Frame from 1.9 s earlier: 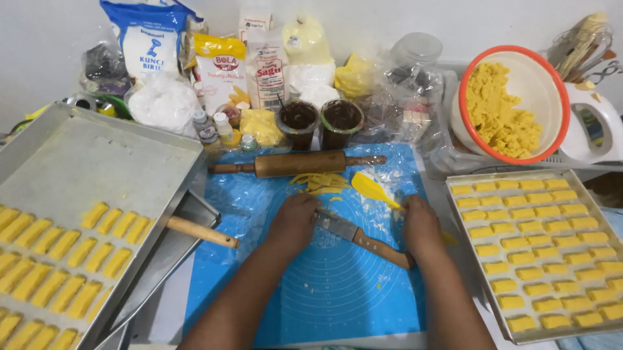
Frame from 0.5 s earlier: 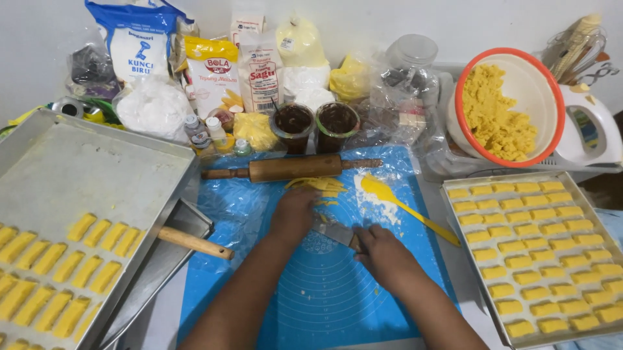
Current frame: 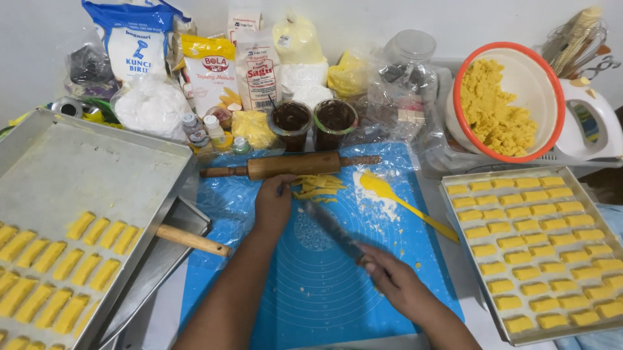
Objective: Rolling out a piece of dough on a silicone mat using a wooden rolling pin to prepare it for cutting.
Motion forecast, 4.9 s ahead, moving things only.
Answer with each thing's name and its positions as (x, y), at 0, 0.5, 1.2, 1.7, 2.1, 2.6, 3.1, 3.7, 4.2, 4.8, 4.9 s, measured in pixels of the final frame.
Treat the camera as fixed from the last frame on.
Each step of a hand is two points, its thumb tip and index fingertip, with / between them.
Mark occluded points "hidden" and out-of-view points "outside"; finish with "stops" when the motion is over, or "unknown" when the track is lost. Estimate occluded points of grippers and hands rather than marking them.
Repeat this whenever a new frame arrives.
wooden-handled knife: (352, 249) (421, 219) (422, 225) stops
yellow dough piece made of scraps: (318, 186) (318, 186) (323, 193) (317, 229) (319, 222) (360, 216) (373, 237) (393, 260) (365, 266) (316, 240) (300, 267)
left hand: (285, 186)/(294, 177) (293, 192)/(292, 176) (307, 194)/(309, 186) (304, 221)/(310, 216) (304, 231)/(308, 223) (279, 241)/(287, 228) (283, 245)/(289, 233) (281, 241)/(289, 234) (278, 242)/(289, 232) (271, 242)/(282, 224) (270, 240)/(279, 221)
right hand: (369, 266)/(357, 244) (409, 250)/(415, 216) (333, 193)/(334, 185) (317, 240)/(312, 209) (324, 230)/(312, 218) (365, 226)/(355, 209) (376, 249)/(367, 235) (396, 276)/(390, 252) (375, 280)/(359, 261) (330, 244)/(316, 233) (313, 269)/(292, 261)

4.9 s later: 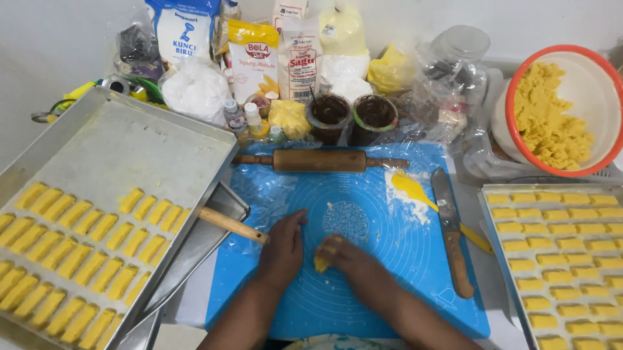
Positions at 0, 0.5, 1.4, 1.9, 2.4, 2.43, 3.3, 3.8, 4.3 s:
yellow dough piece made of scraps: (323, 259) (309, 200) (390, 234) (341, 237) (343, 235) stops
left hand: (296, 229)/(306, 211) (291, 224)/(293, 200) (294, 226)/(300, 207) stops
right hand: (336, 261)/(316, 252) (320, 204)/(303, 194) (393, 244)/(384, 227) (359, 244)/(338, 221) (326, 250)/(324, 235) (328, 248)/(327, 235) (333, 208)/(340, 215) (390, 128)/(388, 131) (561, 52)/(592, 32)

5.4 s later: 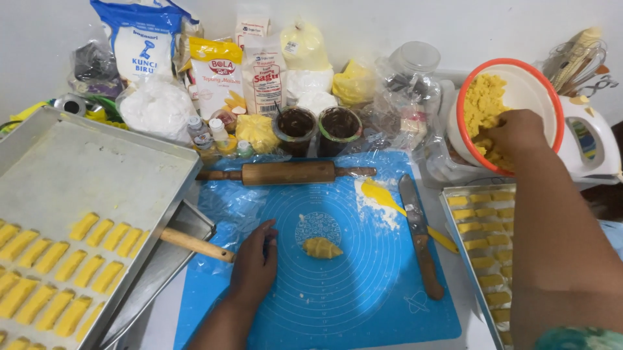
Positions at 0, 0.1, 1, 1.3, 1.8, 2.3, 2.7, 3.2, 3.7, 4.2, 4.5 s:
handful of yellow dough: hidden hidden hidden hidden hidden hidden (497, 142) (506, 123) (535, 120) (538, 122) (493, 89)
right hand: (477, 141)/(494, 141) (486, 130)/(510, 119) (499, 154)/(504, 146) (513, 132)/(520, 125) (473, 133)/(486, 117) (484, 154)/(487, 121) (479, 146)/(488, 120) (492, 126)/(518, 112) (532, 103)/(544, 107) (545, 119)/(547, 105) (518, 51)/(509, 63)

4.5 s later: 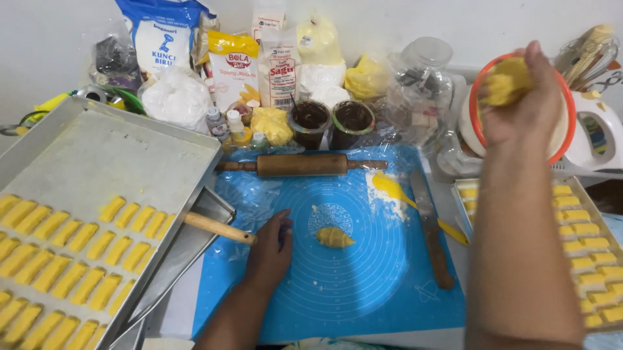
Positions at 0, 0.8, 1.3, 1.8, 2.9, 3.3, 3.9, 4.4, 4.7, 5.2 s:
yellow dough piece made of scraps: (334, 237) (332, 236) (324, 215) (328, 237) (328, 241) stops
handful of yellow dough: (507, 83) (334, 234) (326, 215) hidden hidden hidden hidden hidden hidden hidden
crumpled clear plastic sheet: (414, 103) (414, 103) (414, 103) (414, 103) (414, 103) (420, 100) (504, 71) (622, 146) (529, 97) (519, 105)
left hand: (289, 230)/(290, 211) (287, 233)/(290, 213) (288, 231)/(291, 213) (284, 231)/(289, 212) (276, 230)/(277, 202) (279, 229)/(281, 207) (283, 228)/(285, 209) stops
right hand: (532, 44)/(523, 56) (313, 236)/(322, 234) (323, 217)/(316, 206) (300, 239)/(312, 237) (283, 226)/(291, 194) (384, 109)/(379, 83) (558, 62)/(548, 19) (620, 93)/(606, 47) (519, 119)/(496, 70) (486, 116)/(499, 77)

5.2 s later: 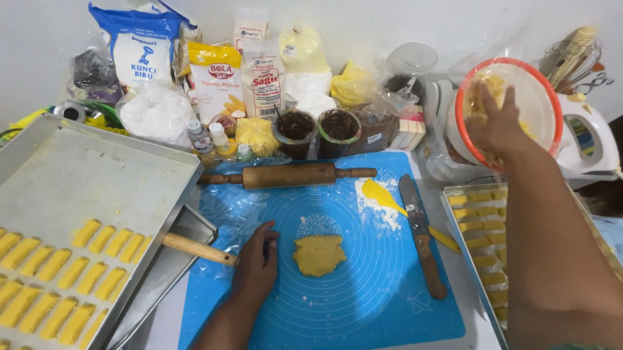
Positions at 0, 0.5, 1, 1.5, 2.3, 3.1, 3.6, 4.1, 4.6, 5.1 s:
clear rectangular plastic sheet: (232, 219) (232, 219) (232, 219) (232, 219) (234, 223) (243, 235) (280, 284) (318, 231) (315, 253) (312, 259)
left hand: (272, 242)/(274, 222) (272, 242)/(276, 223) (273, 243)/(277, 224) (273, 243)/(276, 225) (272, 251)/(266, 230) (266, 275)/(267, 284) (277, 290)/(278, 297) (270, 291)/(288, 277) (262, 304)/(272, 294) (271, 257)/(273, 227)
right hand: (473, 120)/(485, 81) (463, 132)/(481, 83) (549, 148)/(560, 134) (534, 121)/(549, 103) unknown

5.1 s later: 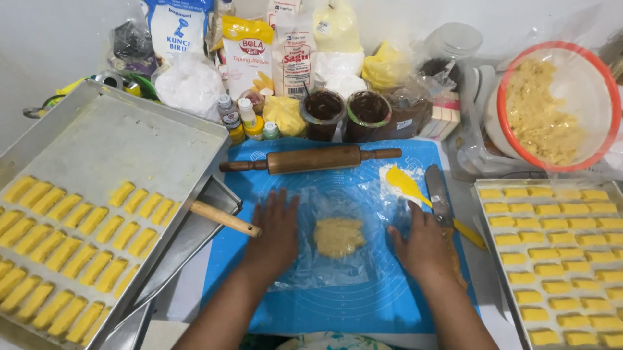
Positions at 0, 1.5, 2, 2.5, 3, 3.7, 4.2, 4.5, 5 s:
clear rectangular plastic sheet: (331, 235) (340, 248) stops
left hand: (290, 229)/(295, 201) (312, 289)/(313, 271) (321, 254)/(306, 218) (324, 256)/(300, 217) (326, 256)/(296, 217) (326, 202)/(316, 173) (327, 202)/(316, 174) (330, 201)/(316, 175) (355, 248)/(351, 213)
right hand: (390, 230)/(409, 204) (353, 166)/(345, 152) (304, 215)/(303, 186) (300, 216)/(306, 180) (291, 208)/(298, 179) (329, 186)/(333, 174) (327, 186)/(334, 171) (337, 182)/(332, 168) (328, 167)/(319, 141)

